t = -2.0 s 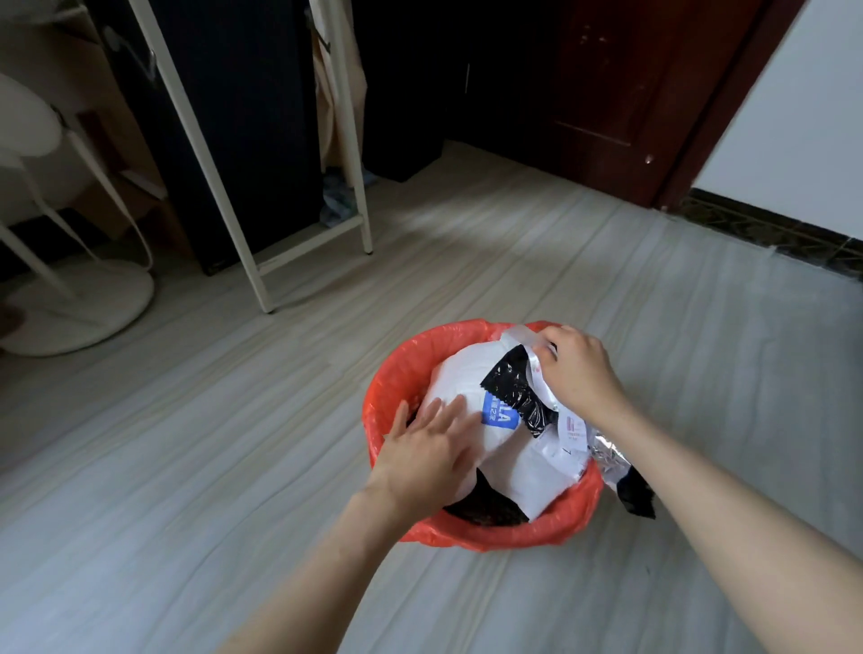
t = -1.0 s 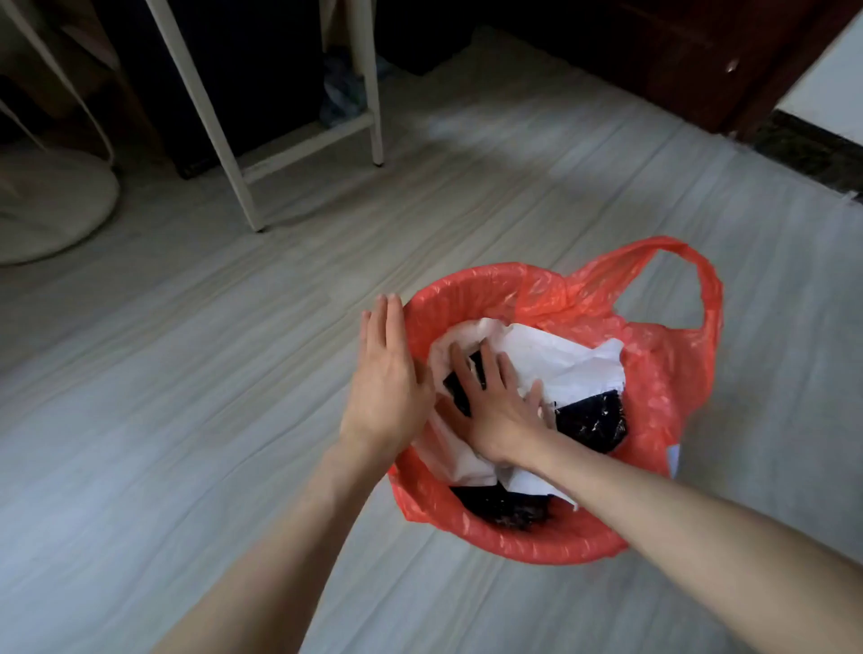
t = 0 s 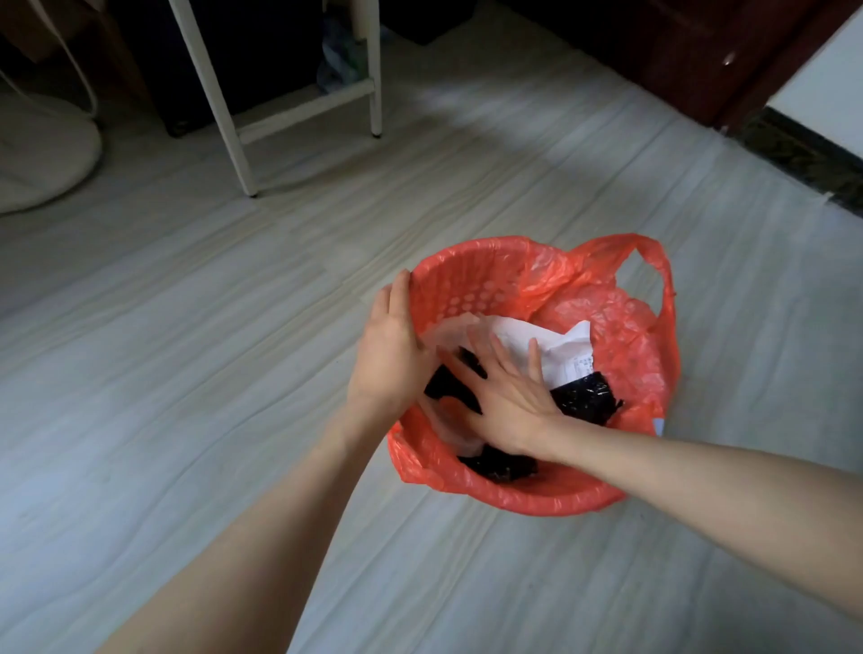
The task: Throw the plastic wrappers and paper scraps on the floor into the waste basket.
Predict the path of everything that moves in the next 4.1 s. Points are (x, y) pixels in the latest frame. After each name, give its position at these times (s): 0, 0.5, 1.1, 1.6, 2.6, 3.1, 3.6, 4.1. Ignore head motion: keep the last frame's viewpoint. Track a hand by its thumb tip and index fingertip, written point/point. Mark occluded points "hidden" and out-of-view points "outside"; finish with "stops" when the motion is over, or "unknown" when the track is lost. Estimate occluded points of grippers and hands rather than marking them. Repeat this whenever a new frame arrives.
waste basket with red bag liner: (529, 378) (524, 370) (530, 370) (517, 367) (323, 312) (77, 318) stops
white plastic mailer bag: (519, 367) (481, 397) (519, 370) (508, 364) outside stops
black foil snack wrapper: (539, 391) (467, 322) (472, 376) (452, 353) outside stops
left hand: (416, 332)/(406, 264) (396, 339)/(400, 262) (409, 336)/(406, 263) (395, 341)/(388, 276) (125, 322)/(128, 303) outside outside outside
right hand: (446, 394)/(440, 341) (522, 350)/(496, 283) (440, 400)/(455, 357) (457, 377)/(466, 332) (293, 365)/(272, 308) outside outside outside

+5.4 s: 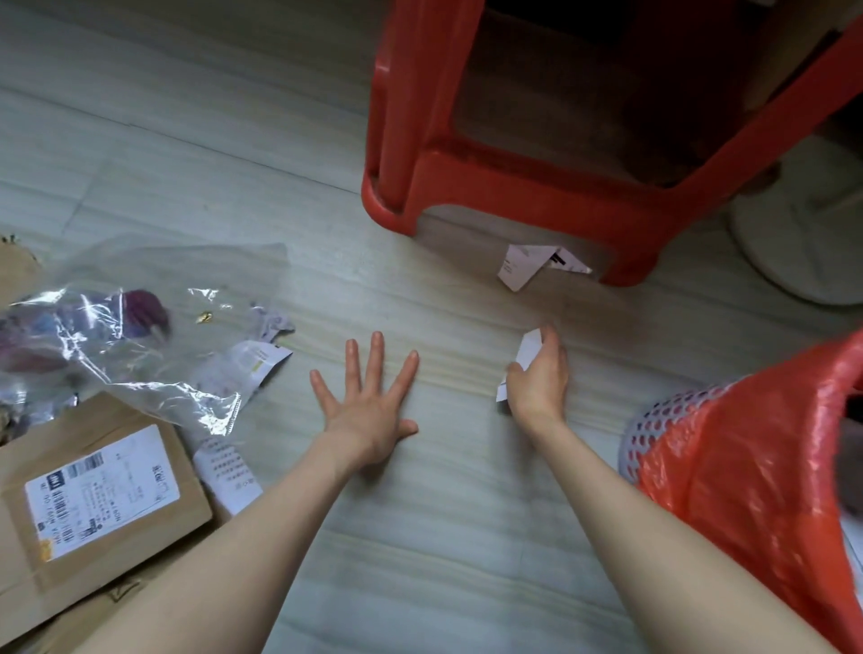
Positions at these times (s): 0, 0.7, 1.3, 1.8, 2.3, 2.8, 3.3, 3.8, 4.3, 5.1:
white paper scrap with blue print: (520, 367) (521, 302) (498, 417) (389, 394) (320, 368) (396, 385) (434, 368) (446, 390) (433, 406) (423, 380)
folded white paper scrap: (539, 262) (530, 270) (505, 389) (404, 352) (340, 319) (409, 336) (452, 322) (465, 342) (461, 356) (437, 324)
clear plastic bag: (155, 324) (155, 324) (155, 324) (155, 324) (232, 295) (339, 239) (419, 225) (449, 256) (441, 288) (404, 238)
left hand: (414, 415)/(411, 348) (418, 417)/(417, 349) (414, 400)/(414, 353) (102, 396)/(145, 279) (145, 315)/(173, 286) (232, 346)/(249, 315) (383, 358)/(312, 250) (440, 426)/(404, 289) (449, 448)/(430, 320) (331, 396)/(366, 312)
right hand: (527, 364)/(549, 320) (530, 278)/(541, 250) (519, 399)/(515, 407) (400, 375)/(393, 374) (320, 346)/(318, 341) (383, 368)/(378, 361) (429, 350)/(458, 334) (450, 363)/(437, 377) (462, 394)/(436, 395) (426, 348)/(418, 356)

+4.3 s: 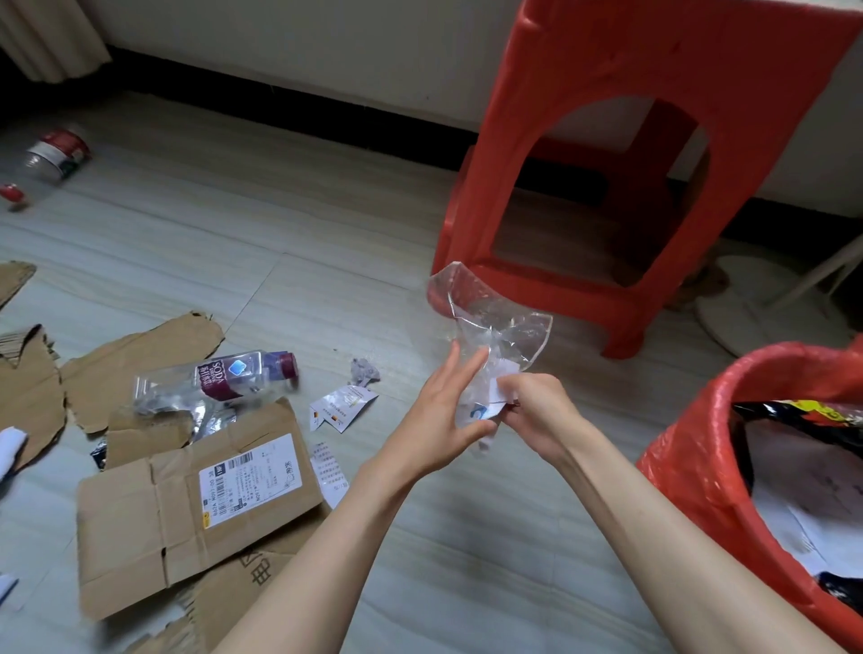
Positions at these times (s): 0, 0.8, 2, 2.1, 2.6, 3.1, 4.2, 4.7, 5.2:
waste basket with red bag liner: (769, 485) (769, 485) (769, 485) (769, 485) (769, 485) (769, 485) (769, 485) (769, 485) (790, 514)
white paper scrap with blue print: (485, 405) (478, 391) (476, 372) (479, 370) (710, 306) outside outside hidden hidden
folded white paper scrap: (502, 376) (486, 358) (477, 353) (480, 351) (737, 251) outside outside hidden hidden
clear plastic bag: (491, 330) (467, 307) (427, 326) (430, 321) (691, 194) outside (809, 484) (722, 491) (762, 485)
torn white printed label scrap: (343, 406) (343, 406) (354, 385) (363, 389) (558, 265) hidden hidden hidden hidden
small crumpled paper scrap: (363, 371) (363, 371) (354, 379) (362, 376) (563, 254) hidden hidden hidden hidden
left hand: (497, 420)/(487, 341) (424, 395)/(447, 345) (354, 405)/(363, 394) (369, 388)/(372, 388) (557, 260)/(575, 237) (843, 451)/(851, 432) unknown
right hand: (504, 394)/(489, 390) (481, 369)/(477, 372) (472, 361)/(472, 349) (477, 357)/(476, 346) (713, 270)/(726, 249) outside (775, 542)/(779, 470) (707, 526)/(712, 510) (738, 506)/(776, 438)

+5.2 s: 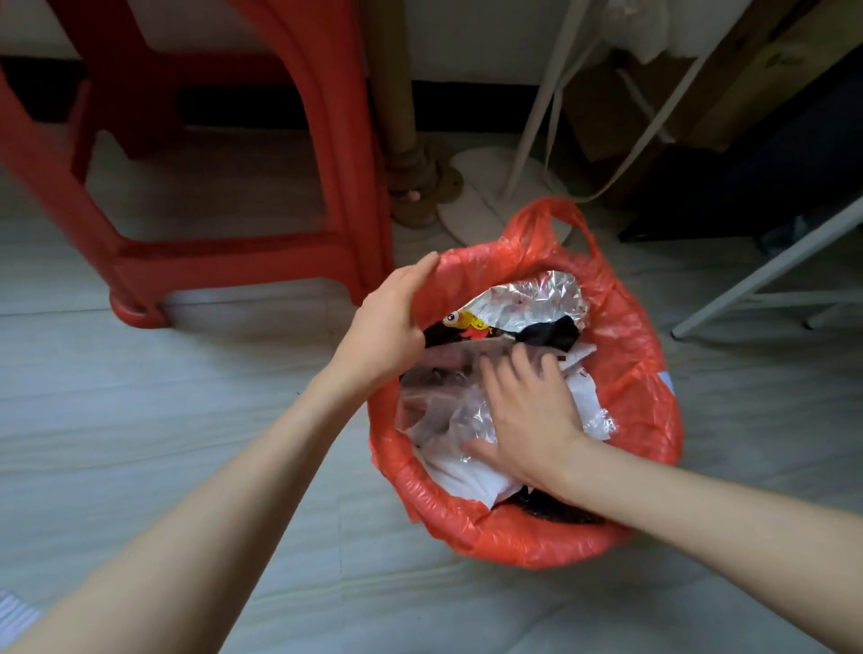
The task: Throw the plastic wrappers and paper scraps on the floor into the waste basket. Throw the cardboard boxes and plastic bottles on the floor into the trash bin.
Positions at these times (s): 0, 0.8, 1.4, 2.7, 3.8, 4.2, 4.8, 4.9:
waste basket with red bag liner: (523, 398) (530, 398) (504, 421) stops
clear plastic bag: (458, 405) (469, 403) (464, 416) (557, 407) stops
white paper slip with text: (26, 621) (26, 621) (26, 621) (26, 621) outside outside outside outside
left hand: (405, 317)/(434, 246) (409, 303)/(440, 242) (396, 278)/(405, 223) outside outside outside outside outside
right hand: (455, 427)/(480, 340) (435, 435)/(435, 385) (432, 422)/(427, 367) (65, 382)/(42, 317) outside/(24, 583) outside outside outside

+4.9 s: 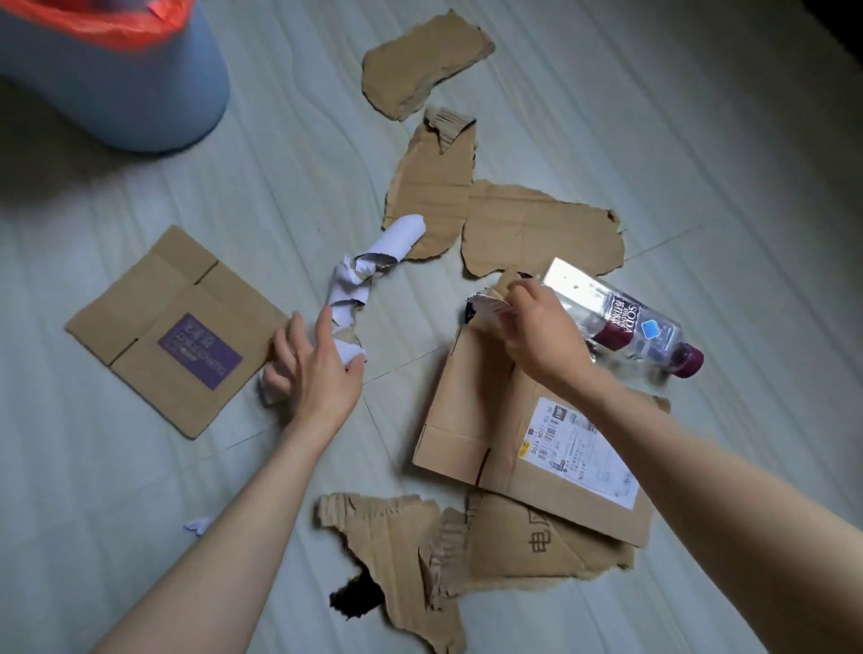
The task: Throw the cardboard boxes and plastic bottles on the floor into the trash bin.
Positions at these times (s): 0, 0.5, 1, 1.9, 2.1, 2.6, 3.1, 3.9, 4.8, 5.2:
white paper slip with text: (488, 307) (448, 306) (431, 198) (389, 227) (452, 215) (644, 258) (810, 325) hidden outside outside
black and yellow foil wrapper: (479, 307) (545, 277) (468, 266) (376, 282) (423, 250) (536, 233) (663, 266) outside outside outside
tiny white paper scrap: (197, 526) (197, 526) hidden hidden (244, 465) hidden hidden hidden hidden hidden
small torn cardboard piece: (507, 283) (507, 283) (507, 283) (507, 283) (507, 283) (439, 320) (535, 257) outside stops
left hand: (358, 356)/(325, 311) (384, 360)/(314, 291) (372, 347)/(326, 302) (226, 518)/(227, 499) (250, 467)/(268, 455) (373, 351)/(397, 305) (540, 301)/(532, 291) outside outside outside
right hand: (505, 315)/(511, 313) (439, 302)/(477, 300) (458, 187)/(466, 212) (414, 222)/(401, 189) (470, 208)/(464, 188) (636, 275)/(653, 256) (766, 338)/(808, 327) unknown

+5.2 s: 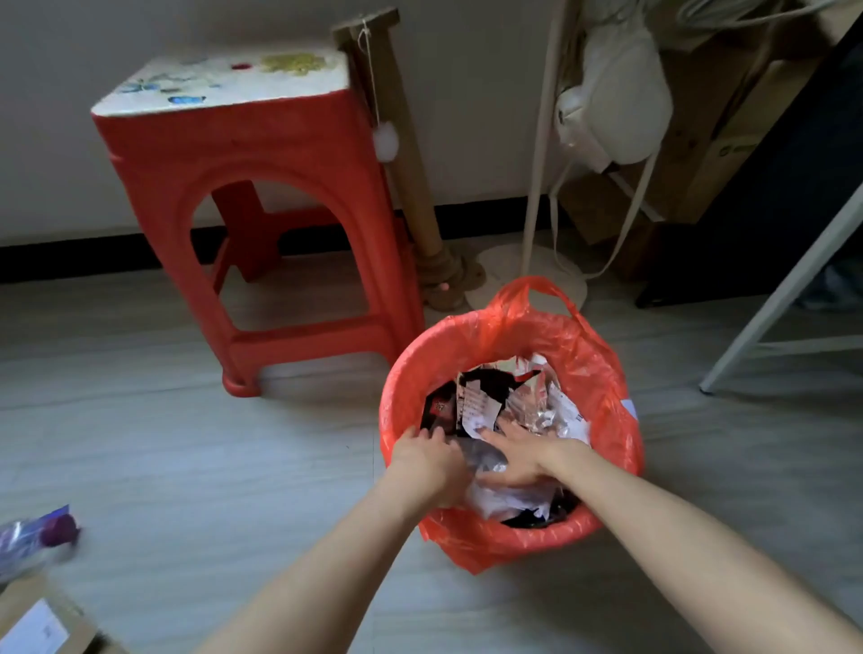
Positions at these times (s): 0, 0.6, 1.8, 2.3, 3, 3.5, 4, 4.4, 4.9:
white paper slip with text: (477, 407) (471, 413) (470, 427) (472, 436) (477, 432) hidden hidden hidden hidden
black and yellow foil wrapper: (483, 398) (465, 391) (492, 407) (491, 414) (454, 411) (492, 393) hidden hidden hidden
left hand: (464, 467)/(456, 437) (466, 467)/(460, 426) (430, 426)/(436, 391) (432, 432)/(440, 388) (408, 404)/(428, 360) (263, 400)/(274, 363) outside outside outside
right hand: (478, 480)/(481, 423) (485, 406)/(478, 381) (458, 479)/(461, 433) (457, 484)/(459, 435) (459, 399)/(466, 397) (311, 345)/(302, 321) outside outside outside

